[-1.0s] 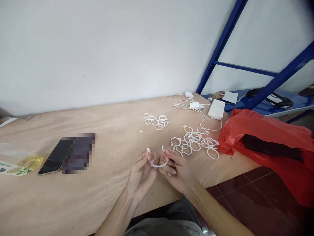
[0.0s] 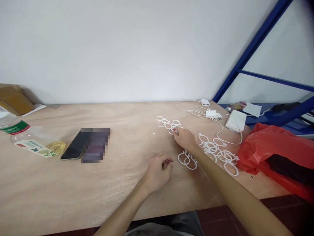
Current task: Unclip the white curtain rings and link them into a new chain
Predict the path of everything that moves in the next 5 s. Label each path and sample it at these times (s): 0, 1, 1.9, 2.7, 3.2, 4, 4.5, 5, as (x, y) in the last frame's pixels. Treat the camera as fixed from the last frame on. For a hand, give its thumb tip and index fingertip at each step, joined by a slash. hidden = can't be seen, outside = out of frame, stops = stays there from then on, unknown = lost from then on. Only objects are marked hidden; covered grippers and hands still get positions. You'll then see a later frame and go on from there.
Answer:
white curtain ring: (172, 131) (170, 166) (182, 165) (184, 161) hidden hidden hidden hidden
white curtain ring: (176, 129) (176, 129) (176, 129) (171, 131) (165, 155) (181, 171) (183, 167) hidden
left hand: (170, 164)/(176, 164) (172, 158)/(169, 167) (178, 155)/(177, 170) (170, 161)/(172, 164) (166, 148)/(167, 158) (170, 156)/(166, 172) (178, 160)/(177, 166) (191, 156)/(187, 158)
right hand: (174, 132)/(173, 130) (170, 153)/(173, 165) (184, 153)/(187, 169) (171, 134)/(170, 134) (173, 150)/(169, 160) (183, 157)/(185, 172) (184, 152)/(188, 163) (177, 130)/(177, 131)

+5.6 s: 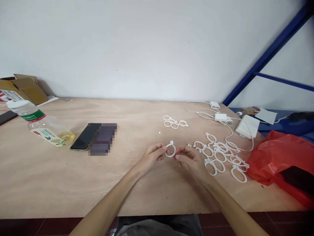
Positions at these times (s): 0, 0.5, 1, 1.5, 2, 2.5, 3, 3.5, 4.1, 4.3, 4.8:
white curtain ring: (170, 150) (177, 169) (182, 168) (193, 164) (200, 163) hidden hidden hidden hidden hidden hidden
white curtain ring: (175, 125) (175, 125) (175, 125) (175, 125) (175, 125) (174, 127) (159, 146) (159, 153) (168, 151) (170, 156) (186, 151)
left hand: (169, 146)/(168, 154) (176, 156)/(173, 169) (179, 155)/(174, 168) (140, 145)/(139, 139) (117, 139)/(112, 133) (156, 146)/(158, 141) (157, 139)/(159, 144) (160, 143)/(159, 152) (163, 141)/(161, 151) (168, 147)/(168, 155) (165, 158)/(169, 156)
right hand: (175, 155)/(175, 153) (179, 159)/(183, 172) (186, 156)/(190, 172) (190, 156)/(199, 169) (199, 152)/(203, 156) (173, 130)/(173, 128) (162, 150)/(162, 150) (161, 144)/(163, 156) (173, 142)/(175, 156) (172, 146)/(177, 159) (187, 138)/(188, 141)

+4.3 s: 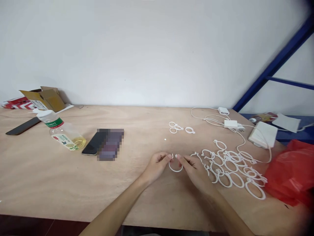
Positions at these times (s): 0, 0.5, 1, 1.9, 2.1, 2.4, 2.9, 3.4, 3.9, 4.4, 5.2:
white curtain ring: (176, 164) (192, 159) (192, 159) hidden hidden hidden hidden hidden hidden hidden hidden
white curtain ring: (178, 127) (178, 127) (178, 129) (172, 166) (175, 168) (181, 170) (189, 165) (200, 168) (200, 168) hidden hidden
white curtain ring: (189, 130) (189, 130) (189, 130) (189, 130) (189, 130) (189, 130) (189, 130) (189, 130) (189, 132) (172, 160) (175, 160)
left hand: (173, 155)/(173, 163) (170, 166)/(174, 165) (169, 163)/(173, 162) (172, 155)/(173, 168) (176, 159)/(172, 171) (180, 159)/(175, 171) (178, 160)/(178, 168) (176, 166)/(179, 168) (173, 156)/(175, 161) (176, 158)/(175, 163) (173, 153)/(169, 162)
right hand: (177, 154)/(182, 168) (193, 145)/(194, 149) (180, 131)/(180, 131) (177, 165)/(175, 159) (176, 164)/(176, 172) (184, 161)/(190, 176) (189, 157)/(192, 170) (195, 137)/(195, 134) (187, 134)/(185, 134) (175, 161)/(177, 160) (180, 152)/(186, 171)

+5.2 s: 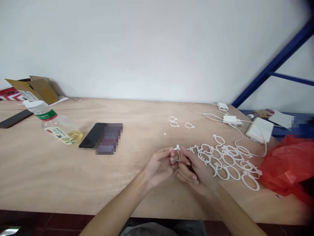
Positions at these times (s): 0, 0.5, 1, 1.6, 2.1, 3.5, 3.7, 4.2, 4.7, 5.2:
white curtain ring: (178, 154) (174, 149) (175, 151) (189, 166) hidden (194, 167) (194, 167) (194, 167) hidden hidden
white curtain ring: (189, 125) (189, 125) (188, 126) (181, 135) (173, 157) (171, 167) (183, 167) (194, 172) hidden hidden
white curtain ring: (174, 124) (174, 124) (174, 124) (174, 124) (174, 124) (174, 124) (174, 124) (173, 127) (171, 157) (177, 174)
left hand: (175, 148)/(171, 156) (172, 142)/(172, 153) (177, 149)/(177, 160) (186, 163)/(189, 168) (174, 152)/(172, 158) (169, 160)/(166, 172) (179, 160)/(178, 168) (184, 154)/(184, 159) (169, 149)/(169, 161) (173, 159)/(168, 173)
right hand: (182, 147)/(188, 165) (180, 144)/(178, 157) (189, 129)/(188, 126) (180, 135)/(182, 137) (174, 156)/(175, 153) (198, 156)/(195, 161) (196, 145)/(193, 148) (175, 130)/(172, 128) (175, 157)/(172, 158) (180, 162)/(178, 176)

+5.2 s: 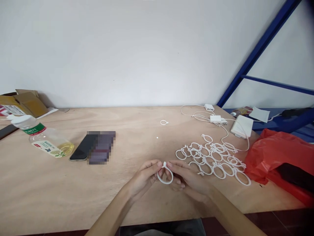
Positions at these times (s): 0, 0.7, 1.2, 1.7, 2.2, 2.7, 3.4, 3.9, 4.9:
white curtain ring: (165, 174) (170, 165) (184, 166) (183, 169) hidden hidden hidden hidden hidden
white curtain ring: (163, 123) (163, 123) (163, 123) (163, 133) (166, 166) (171, 172) (167, 168) hidden hidden
left hand: (162, 161)/(158, 175) (164, 156)/(164, 169) (181, 159)/(179, 163) (159, 148)/(159, 156) (163, 158)/(162, 170) (167, 162)/(164, 177) (165, 163)/(166, 171) (160, 161)/(159, 154) (154, 179)/(150, 157)
right hand: (167, 162)/(167, 176) (171, 157)/(172, 168) (167, 131)/(166, 128) (164, 133)/(165, 137) (164, 162)/(166, 167) (174, 161)/(178, 176) (175, 182)/(171, 173) (180, 164)/(179, 157) (163, 180)/(163, 159)

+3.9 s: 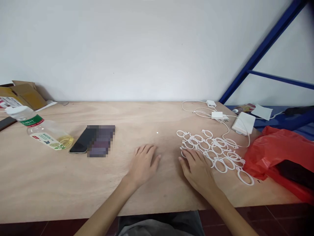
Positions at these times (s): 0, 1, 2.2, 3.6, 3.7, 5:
white curtain ring: hidden hidden (159, 140) (159, 148) (157, 146) (140, 137)
left hand: (160, 156)/(159, 149) (153, 173)/(150, 151) (158, 142)/(158, 138) (158, 143)/(158, 142) (155, 143)/(156, 141) (157, 142)/(156, 135)
right hand: (180, 159)/(179, 152) (162, 174)/(163, 154) (163, 143)/(160, 146) (160, 143)/(161, 145) (164, 144)/(164, 145) (156, 143)/(156, 145)

